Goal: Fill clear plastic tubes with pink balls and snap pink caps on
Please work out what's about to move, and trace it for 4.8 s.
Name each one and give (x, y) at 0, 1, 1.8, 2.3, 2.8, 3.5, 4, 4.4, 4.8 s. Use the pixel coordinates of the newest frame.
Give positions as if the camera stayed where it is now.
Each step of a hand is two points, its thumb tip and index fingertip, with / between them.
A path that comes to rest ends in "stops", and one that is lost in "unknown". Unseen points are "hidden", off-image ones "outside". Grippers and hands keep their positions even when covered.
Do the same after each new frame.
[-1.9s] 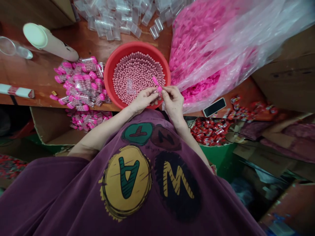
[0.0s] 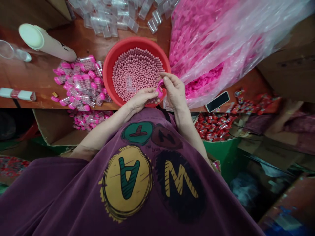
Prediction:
clear plastic tube: (155, 95) (159, 97) (81, 85) hidden hidden hidden hidden hidden hidden
pink cap: (160, 88) (161, 91) (79, 78) hidden hidden hidden hidden hidden hidden
clear plastic tube: (129, 85) (129, 85) (129, 85) (129, 85) hidden hidden hidden (149, 86) (147, 88)
left hand: (163, 91)/(159, 95) (163, 93)/(163, 96) (84, 82)/(84, 77) (112, 83)/(114, 74) unknown
right hand: (163, 78)/(157, 73) (154, 100)/(157, 86) (138, 96)/(137, 91) (145, 95)/(142, 94) (145, 89)/(143, 84) (147, 81)/(149, 88) (152, 92)/(150, 91) (157, 85)/(154, 83) (153, 83)/(148, 77)

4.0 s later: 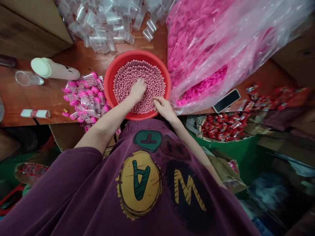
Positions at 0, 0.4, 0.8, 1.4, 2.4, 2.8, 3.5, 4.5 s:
clear plastic tube: hidden (149, 95) (146, 98) (145, 99) (151, 100) (157, 102) (154, 99) (153, 102)
pink cap: hidden hidden hidden hidden hidden (196, 96) (161, 102) (157, 99)
left hand: (143, 89)/(147, 89) (148, 98)/(151, 89) (144, 97)/(152, 95) (136, 82)/(147, 98) (152, 89)/(155, 95) (155, 105)/(159, 97) (158, 102)/(153, 96) (162, 99)/(157, 103)
right hand: (152, 101)/(150, 99) (156, 95)/(154, 92) (152, 94)/(147, 89) (151, 102)/(145, 98) (177, 98)/(176, 96) (194, 90)/(191, 91) (160, 103)/(158, 98) (157, 100)/(153, 99)

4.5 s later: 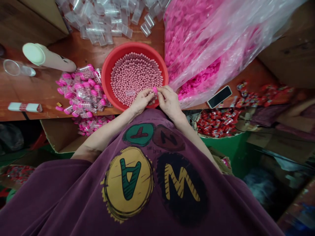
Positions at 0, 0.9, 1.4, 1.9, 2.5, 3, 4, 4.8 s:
clear plastic tube: (151, 94) (154, 95) (150, 96) (72, 96) hidden hidden hidden hidden
clear plastic tube: (130, 94) (130, 94) (130, 94) (129, 92) (132, 92) (140, 95) (144, 92) hidden
left hand: (160, 90)/(156, 94) (160, 88)/(158, 93) (152, 86)/(152, 90) (78, 97)/(67, 89) (135, 94)/(133, 90) (141, 97)/(145, 94) (140, 76)/(150, 87) unknown
right hand: (156, 91)/(151, 91) (150, 101)/(154, 84) (146, 102)/(150, 84) (132, 95)/(129, 91) (133, 96)/(134, 93) (147, 95)/(146, 94) (151, 88)/(145, 85) (148, 93)/(146, 91)

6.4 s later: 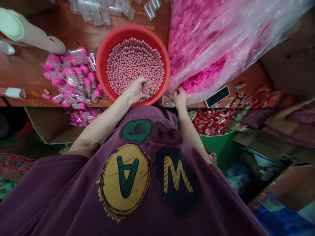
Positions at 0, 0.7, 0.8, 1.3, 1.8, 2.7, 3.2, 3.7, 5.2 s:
clear plastic tube: (148, 88) (154, 84) (156, 85) (154, 85) (156, 88) (155, 91) (154, 92) (153, 93) hidden
pink cap: hidden hidden (182, 87) (159, 81) (161, 83) (160, 86) (156, 85) (154, 86) hidden
left hand: (148, 78)/(153, 82) (156, 91)/(159, 79) (156, 92)/(160, 79) (162, 86)/(162, 84) (166, 84)/(165, 85) (164, 87)/(161, 88) (161, 85)/(159, 90) (158, 89)/(158, 90) (116, 30)/outside

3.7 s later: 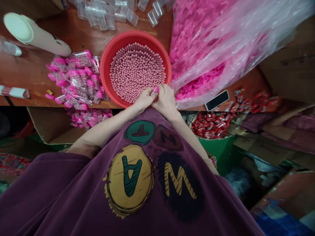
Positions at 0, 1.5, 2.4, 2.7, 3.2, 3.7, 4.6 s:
clear plastic tube: hidden hidden outside (134, 57) (128, 82) (123, 84) hidden
clear plastic tube: hidden hidden (144, 16) (142, 65) (139, 88) (138, 84) (138, 84)
clear plastic tube: hidden hidden hidden (140, 46) (127, 81) stops
left hand: (159, 92)/(160, 94) (121, 36)/(98, 5) (136, 1)/outside (133, 60)/(137, 53) (139, 92)/(142, 89) (120, 87)/(122, 86) (137, 74)/(139, 72)
right hand: (152, 98)/(155, 88) (150, 94)/(145, 92) (139, 24)/(138, 18) (138, 71)/(135, 63) (141, 94)/(140, 94) (148, 96)/(149, 92) (176, 96)/(174, 95)

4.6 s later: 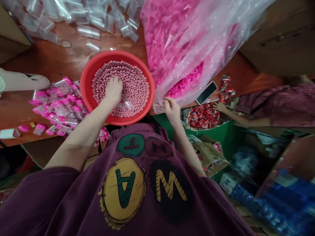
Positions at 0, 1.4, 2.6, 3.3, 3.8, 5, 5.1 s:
clear plastic tube: hidden (132, 94) (137, 103) (138, 106) (140, 105) (91, 125) hidden
clear plastic tube: (128, 105) (128, 105) (128, 105) (128, 105) (128, 105) (125, 99) (126, 98)
pink cap: hidden (141, 96) (142, 98) (142, 102) (141, 98) (91, 121) hidden
left hand: (120, 88)/(120, 87) (133, 100)/(138, 90) (144, 101)/(140, 102) (147, 101)/(144, 103) (144, 100)/(143, 102) (95, 123)/(95, 121) (87, 131)/(83, 127)
right hand: (163, 101)/(161, 99) (138, 102)/(138, 92) (144, 100)/(140, 93) (146, 107)/(140, 98) (134, 114)/(137, 95) (124, 103)/(125, 93) (125, 99)/(125, 93)

